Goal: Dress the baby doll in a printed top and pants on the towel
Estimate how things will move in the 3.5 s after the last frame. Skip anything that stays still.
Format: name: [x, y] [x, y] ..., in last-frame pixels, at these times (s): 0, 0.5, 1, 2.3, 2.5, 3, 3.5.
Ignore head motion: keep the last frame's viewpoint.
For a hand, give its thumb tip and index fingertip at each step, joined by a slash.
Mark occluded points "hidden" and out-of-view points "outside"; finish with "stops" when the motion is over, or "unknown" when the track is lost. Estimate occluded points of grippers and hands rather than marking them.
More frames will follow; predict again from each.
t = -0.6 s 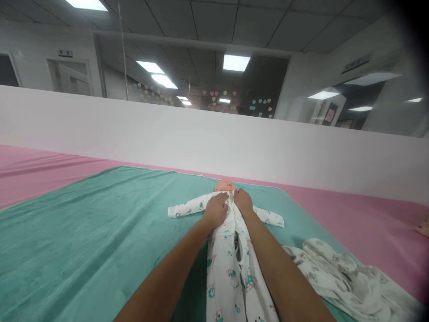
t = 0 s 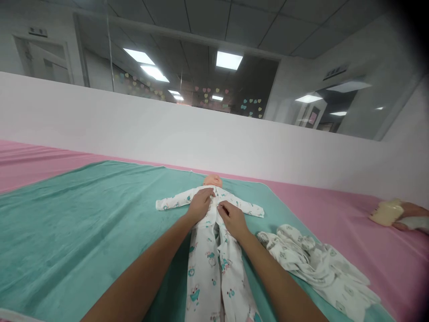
baby doll in printed pants: [213, 221] [213, 221] [213, 221] [236, 220] [234, 223] [224, 221] [223, 221]
white printed baby top: [212, 201] [214, 202] [203, 205] [199, 213] [196, 214] [193, 216] [202, 212]
left hand: [207, 199]/[216, 197] [182, 197]/[186, 199] [163, 202]/[164, 205] [154, 199]/[154, 202] [155, 199]/[155, 203] [155, 197]/[157, 199] [158, 199]/[158, 197]
right hand: [221, 207]/[219, 211] [260, 206]/[261, 214] [240, 202]/[239, 197] [222, 187]/[218, 178] [216, 190]/[213, 182] [190, 208]/[186, 199] [244, 208]/[240, 215]

